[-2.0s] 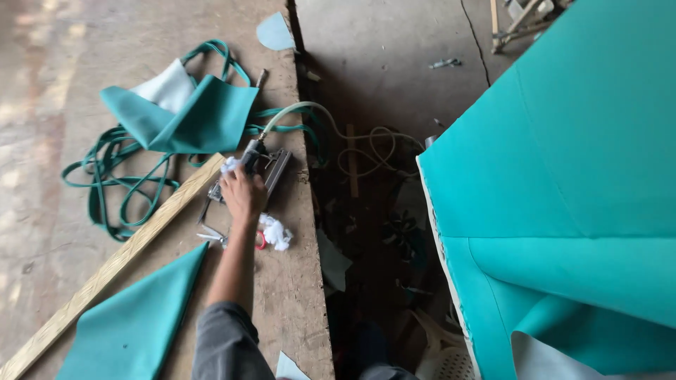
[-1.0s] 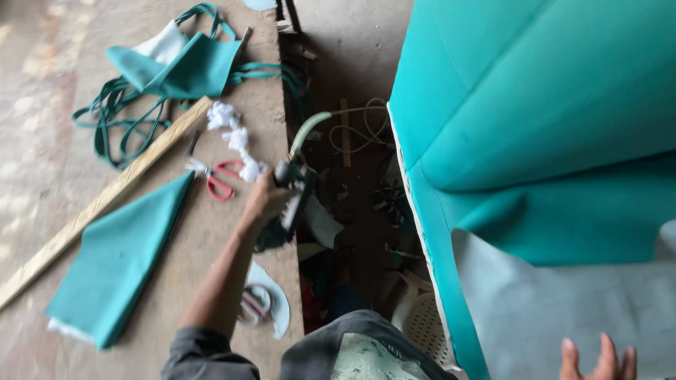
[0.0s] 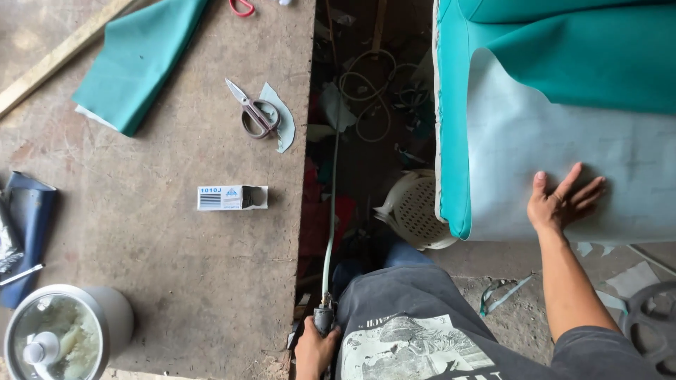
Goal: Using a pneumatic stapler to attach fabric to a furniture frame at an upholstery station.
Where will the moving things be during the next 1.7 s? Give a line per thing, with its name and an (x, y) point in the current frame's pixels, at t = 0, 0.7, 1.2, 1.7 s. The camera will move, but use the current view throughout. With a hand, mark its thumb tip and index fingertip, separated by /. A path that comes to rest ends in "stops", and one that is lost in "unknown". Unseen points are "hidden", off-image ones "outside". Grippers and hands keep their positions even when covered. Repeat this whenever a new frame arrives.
pneumatic stapler: (320, 329) (332, 347) outside outside
white plastic stool: (414, 208) (414, 208) (414, 208) (606, 336)
left hand: (337, 328)/(320, 324) (340, 353)/(325, 349) unknown
right hand: (542, 175)/(583, 165) (538, 173)/(580, 167) (546, 184)/(574, 165) (588, 341)/(580, 336)

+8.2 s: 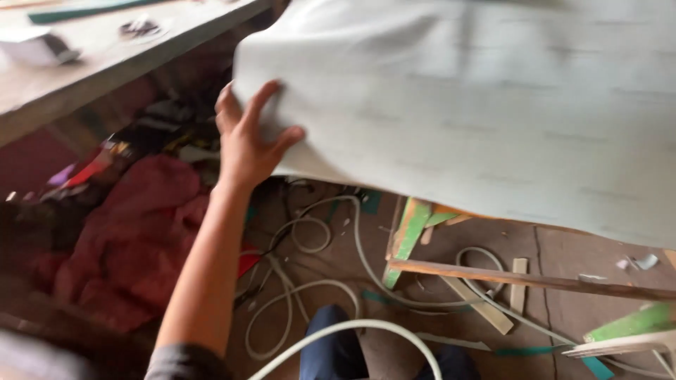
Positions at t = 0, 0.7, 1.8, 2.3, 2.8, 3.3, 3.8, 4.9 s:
teal upholstery sheet with pale backing: (465, 106) (341, 139) (321, 132) (313, 143) (330, 138) (337, 135) (333, 131) (320, 150)
left hand: (302, 133)/(272, 83) (244, 150)/(233, 168) (262, 155)/(256, 162) (260, 158)/(251, 167) (265, 154)/(255, 164) (271, 162)/(272, 163) (268, 161)/(273, 157) (266, 155)/(257, 172)

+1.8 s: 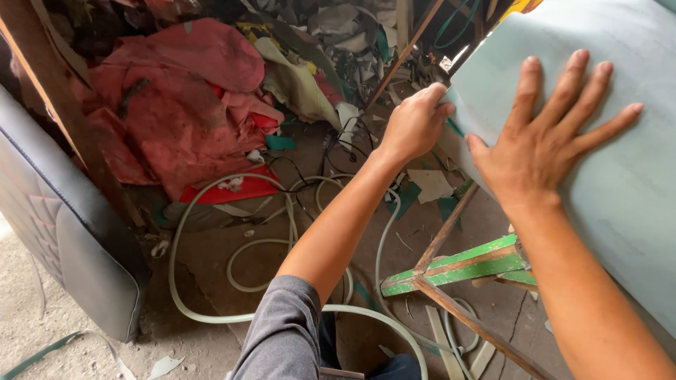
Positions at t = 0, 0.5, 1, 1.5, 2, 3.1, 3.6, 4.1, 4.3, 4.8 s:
teal upholstery sheet with pale backing: (586, 132) (555, 136) (585, 144) (600, 147) (599, 140) (565, 148) (555, 154) (570, 142) (566, 143) (541, 147)
left hand: (449, 106)/(437, 110) (440, 108)/(427, 110) (443, 107)/(431, 110) (453, 120)/(445, 121) (451, 116)/(448, 116) (449, 110)/(429, 120) (430, 117)/(430, 103) (455, 104)/(451, 110) (446, 101)/(441, 113) (449, 100)/(439, 109)
right hand: (476, 136)/(535, 61) (467, 131)/(534, 57) (466, 133)/(530, 57) (466, 130)/(521, 58) (462, 128)/(521, 57) (457, 124)/(519, 56) (460, 123)/(520, 56) (456, 125)/(519, 59) (458, 122)/(519, 57) (460, 122)/(526, 58)

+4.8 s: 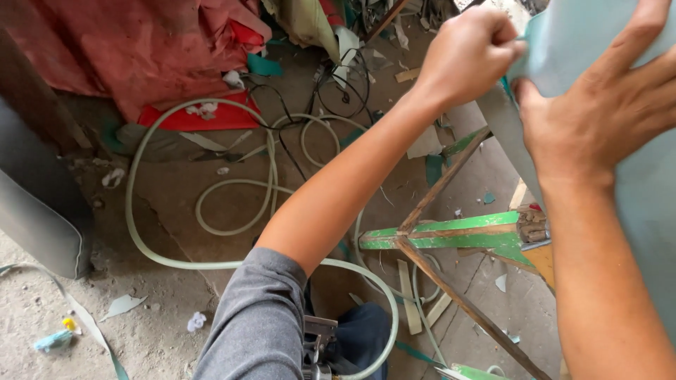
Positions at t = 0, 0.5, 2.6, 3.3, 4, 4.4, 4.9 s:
pneumatic stapler: (319, 346) (319, 346) (295, 323) (283, 301) (356, 237) (482, 134) (485, 125)
teal upholstery sheet with pale backing: (618, 132) (634, 129) hidden (616, 144) (662, 153) outside outside
left hand: (513, 49)/(497, 59) (501, 68)/(479, 76) (272, 348)/(250, 350) (250, 313)/(248, 287) (326, 260)/(314, 231) (428, 170)/(422, 164) (435, 159)/(436, 153)

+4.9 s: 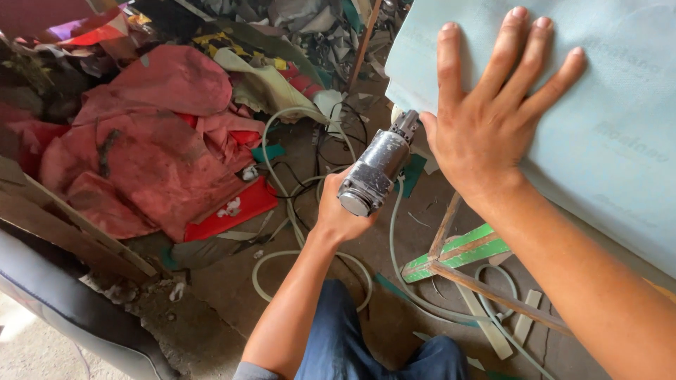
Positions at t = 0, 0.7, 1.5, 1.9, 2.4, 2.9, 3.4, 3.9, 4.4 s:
pneumatic stapler: (377, 169) (368, 236) (337, 338) (335, 343) (331, 341) (329, 341) (333, 341) (377, 335) (395, 347)
teal upholstery sheet with pale backing: (560, 106) (580, 133) (574, 185) (599, 190) (606, 200) (598, 216) (592, 210) (599, 194) (591, 178)
left hand: (378, 197)/(376, 192) (377, 267)/(359, 273) (353, 370)/(347, 375) (350, 372)/outside (348, 372)/outside (350, 371)/outside (355, 368)/(351, 374) (390, 366)/(378, 370) outside/(397, 344)
right hand: (428, 110)/(449, 24) (434, 115)/(458, 17) (524, 188)/(487, 170) (533, 191)/(497, 180) (564, 198)/(507, 184) (544, 198)/(505, 169) (486, 196)/(495, 154) (499, 177)/(481, 127) (506, 171)/(507, 109)

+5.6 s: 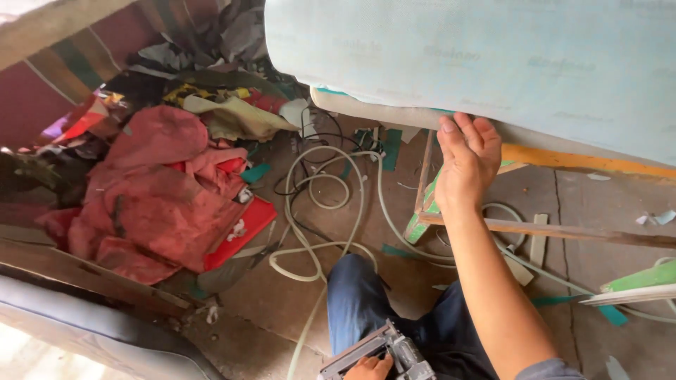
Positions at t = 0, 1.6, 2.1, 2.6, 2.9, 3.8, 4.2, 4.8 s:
pneumatic stapler: (382, 356) (375, 369) (375, 369) (375, 369) (404, 376) (364, 205) (384, 159) (398, 152)
teal upholstery sheet with pale backing: (486, 63) (483, 109) (474, 114) (480, 105) (465, 106) (458, 102) (460, 91) (457, 91)
right hand: (450, 125)/(477, 121) (439, 95)/(434, 110) (413, 107)/(425, 130) (419, 107)/(428, 118) (419, 109)/(426, 133) (423, 110)/(438, 127) (422, 106)/(430, 115) (422, 104)/(427, 113)

